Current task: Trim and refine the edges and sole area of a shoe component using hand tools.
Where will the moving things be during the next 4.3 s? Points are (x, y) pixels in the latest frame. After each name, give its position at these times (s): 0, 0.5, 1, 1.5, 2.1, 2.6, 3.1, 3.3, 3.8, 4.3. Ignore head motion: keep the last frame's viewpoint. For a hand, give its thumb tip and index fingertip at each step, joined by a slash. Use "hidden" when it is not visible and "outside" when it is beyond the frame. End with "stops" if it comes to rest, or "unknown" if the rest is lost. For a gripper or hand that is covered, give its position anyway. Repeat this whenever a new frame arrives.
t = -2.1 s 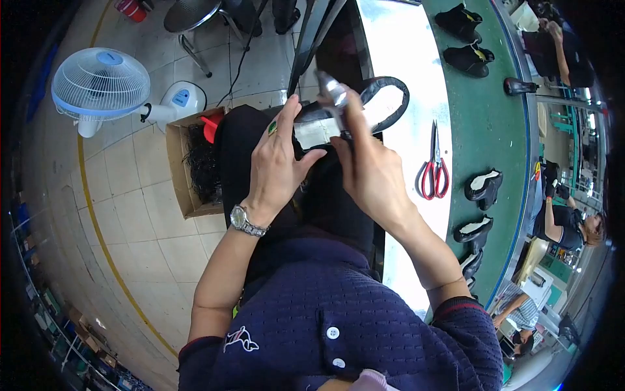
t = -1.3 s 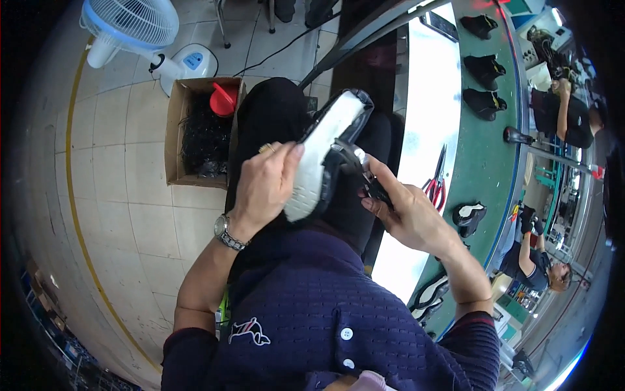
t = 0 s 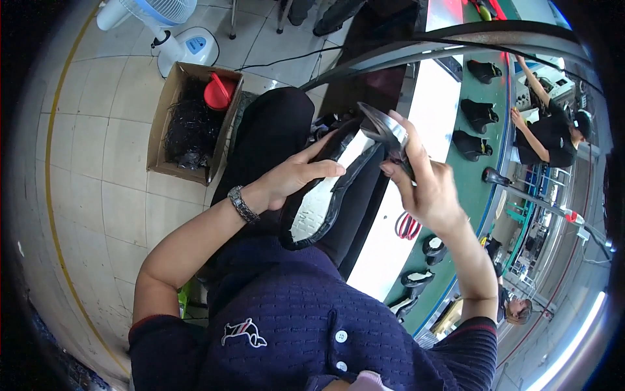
black boot with white insole: (327, 184) (325, 179) (332, 180) (331, 184) (332, 175) (311, 183) (344, 182) (352, 191) (433, 223) (450, 227)
black boot with white insole: (472, 146) (472, 146) (472, 146) (472, 146) (472, 146) (472, 146) (472, 146) (472, 146) (472, 146) (473, 161)
green-handled lasting pliers: (396, 149) (364, 146) (353, 171) (352, 183) (317, 233) (353, 156) (399, 193) (396, 201) stops
left hand: (343, 166)/(336, 137) (337, 179)/(329, 134) (324, 182)/(319, 152) (312, 192)/(312, 162) (323, 236)/(324, 228) (337, 187)/(319, 146) (337, 232)/(354, 146) (355, 242)/(360, 157) (410, 267)/(433, 206) (390, 233)/(396, 202)
right hand: (379, 164)/(384, 115) (371, 170)/(364, 122) (355, 188)/(348, 141) (351, 203)/(355, 153) (329, 241)/(298, 217) (364, 179)/(357, 135) (392, 210)/(407, 191) (357, 242)/(393, 206) (442, 245)/(446, 246) (466, 146)/(473, 150)

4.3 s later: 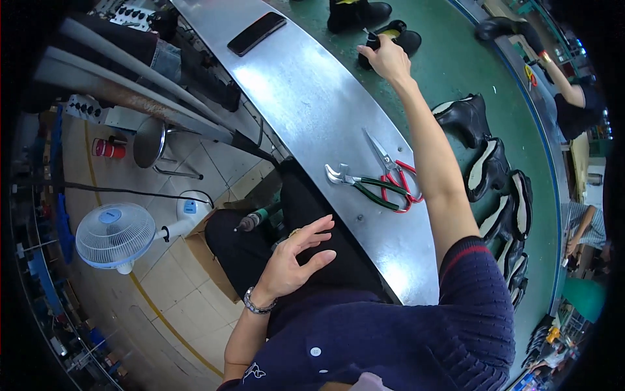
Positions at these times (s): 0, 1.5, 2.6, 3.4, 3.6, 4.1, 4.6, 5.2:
black boot with white insole: (393, 42) (249, 268) (263, 257) (261, 255) (261, 257) (261, 261) (252, 265) (260, 260)
green-handled lasting pliers: (363, 184) (345, 195) (245, 239) (211, 235) (210, 236) (226, 232) (346, 161) (305, 202)
red-handled scissors: (393, 171) (393, 171) (393, 171) (393, 171) (393, 171) (393, 171) (393, 171) (352, 242)
left hand: (334, 258)/(327, 215) (228, 259)/(244, 244) (231, 228)/(227, 210) (230, 239)/(222, 226) (230, 240)/(223, 228) (224, 237)/(209, 232) (224, 242)/(204, 223) (246, 277)/(246, 264)
right hand: (363, 46)/(379, 34) (341, 200)/(347, 174) (264, 250)/(253, 213) (242, 232)/(198, 202) (240, 237)/(193, 216) (249, 232)/(208, 217) (357, 175)/(360, 147) (364, 260)/(364, 233)

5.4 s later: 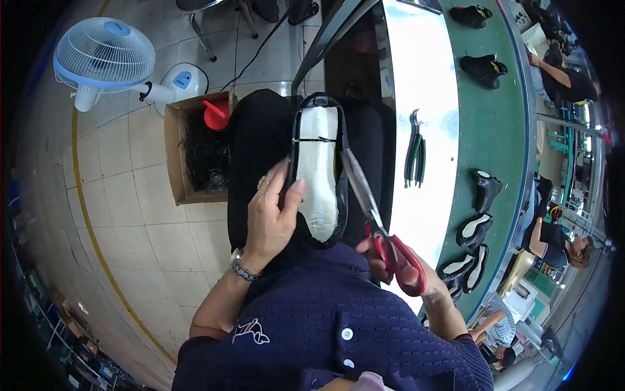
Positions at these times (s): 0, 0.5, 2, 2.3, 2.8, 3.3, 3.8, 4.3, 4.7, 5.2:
black boot with white insole: (318, 171) (323, 170) (349, 124) (362, 99) (378, 116) (377, 120) (362, 109) (374, 108) (371, 114) (369, 115)
green-handled lasting pliers: (415, 147) (415, 147) (415, 147) (427, 130) (445, 171) (428, 155) (439, 143) (434, 121) (426, 134) (436, 130)
red-handled scissors: (381, 233) (373, 221) (435, 174) stops
left hand: (302, 180)/(291, 159) (326, 156)/(301, 120) (184, 118)/(175, 97) (329, 91)/(323, 52) (387, 90)/(377, 86) (392, 98)/(383, 92) (376, 86)/(386, 70) (363, 139)/(386, 65) (360, 138)/(381, 90) (361, 138)/(381, 104)
right hand: (412, 273)/(362, 244) (360, 235)/(361, 251) (409, 143)/(412, 128) (397, 133)/(416, 124) (419, 172)/(411, 144) (397, 152)/(387, 127) (402, 144)/(402, 111) (407, 144)/(398, 107) (393, 155)/(403, 121) (415, 163)/(413, 121)

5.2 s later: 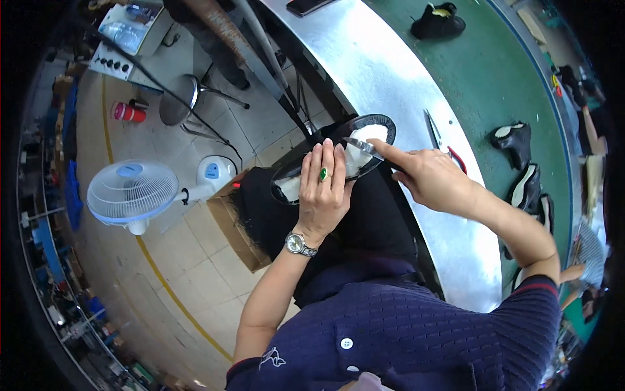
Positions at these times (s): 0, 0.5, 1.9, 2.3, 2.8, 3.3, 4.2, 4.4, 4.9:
black boot with white insole: (337, 159) (337, 159) (339, 163) (335, 162) (329, 163) (325, 162) (304, 221) (306, 224) (321, 215)
green-handled lasting pliers: (378, 154) (394, 159) (391, 132) (371, 151) (345, 157) (327, 160) (368, 210) (339, 232) (334, 242)
left hand: (345, 179)/(338, 146) (350, 172)/(342, 144) (354, 170)/(347, 149) (356, 170)/(347, 151) (325, 180)/(315, 159) (314, 187)/(292, 155) (296, 233)/(284, 218) (287, 235)/(293, 228) (318, 240)/(314, 219)
right hand: (399, 177)/(375, 141) (394, 176)/(392, 139) (390, 152)/(386, 103) (386, 168)/(374, 120) (365, 172)/(340, 125) (352, 177)/(327, 134) (379, 226)/(361, 186) (364, 245)/(329, 212) (359, 247)/(315, 227)

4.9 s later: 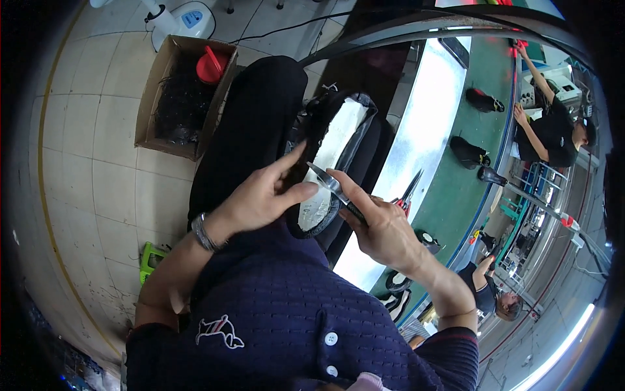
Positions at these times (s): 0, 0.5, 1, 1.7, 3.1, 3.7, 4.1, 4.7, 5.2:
black boot with white insole: (330, 161) (302, 164) (264, 199) (305, 195) (323, 186) (334, 180) (313, 196) (302, 213) (309, 202)
green-handled lasting pliers: (344, 198) (354, 202) (407, 137) (340, 170) (378, 175) (402, 180) (403, 186) (403, 186) (401, 175)
left hand: (310, 181)/(308, 156) (330, 145)/(327, 116) (331, 155)/(333, 124) (316, 184)/(316, 135) (322, 206)/(312, 138) (307, 223)/(334, 142) (293, 243)/(334, 164) (338, 209)/(332, 175) (333, 172)/(325, 167)
right hand: (346, 218)/(334, 170) (356, 225)/(353, 172) (379, 154)/(382, 101) (345, 187)/(338, 142) (369, 196)/(383, 157) (386, 199)/(397, 180) (359, 244)/(377, 201) (312, 248)/(329, 182) (390, 176)/(409, 168)

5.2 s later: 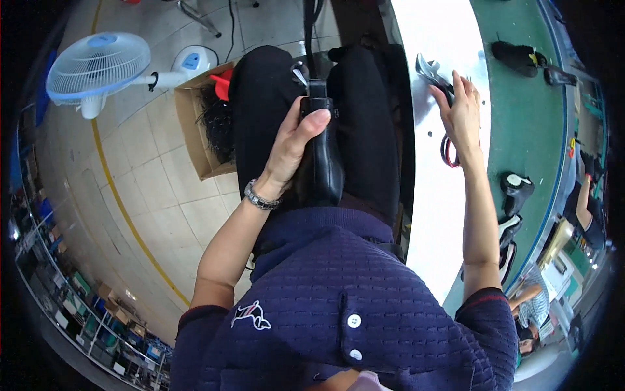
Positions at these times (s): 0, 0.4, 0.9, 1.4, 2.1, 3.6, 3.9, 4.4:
black boot with white insole: (320, 156) (322, 159) (321, 172) (313, 163) (317, 160) (575, 112) (581, 133) (581, 133)
black boot with yellow last: (518, 58) (518, 58) (518, 58) (518, 58) (518, 58) (518, 58) (523, 70) (481, 105)
green-handled lasting pliers: (439, 83) (401, 168) (374, 214) (366, 199) (369, 188) (482, 125) stops
left hand: (324, 112)/(325, 112) (329, 124)/(326, 120) (338, 143)/(329, 131) (325, 128)/(323, 127) (326, 112)/(323, 116) unknown
right hand: (428, 89)/(445, 71) (400, 184)/(388, 170) (350, 208)/(380, 238) (341, 205)/(383, 224) (336, 180)/(384, 209) (514, 94)/(526, 95) (513, 54)/(519, 60) (531, 59)/(519, 82)

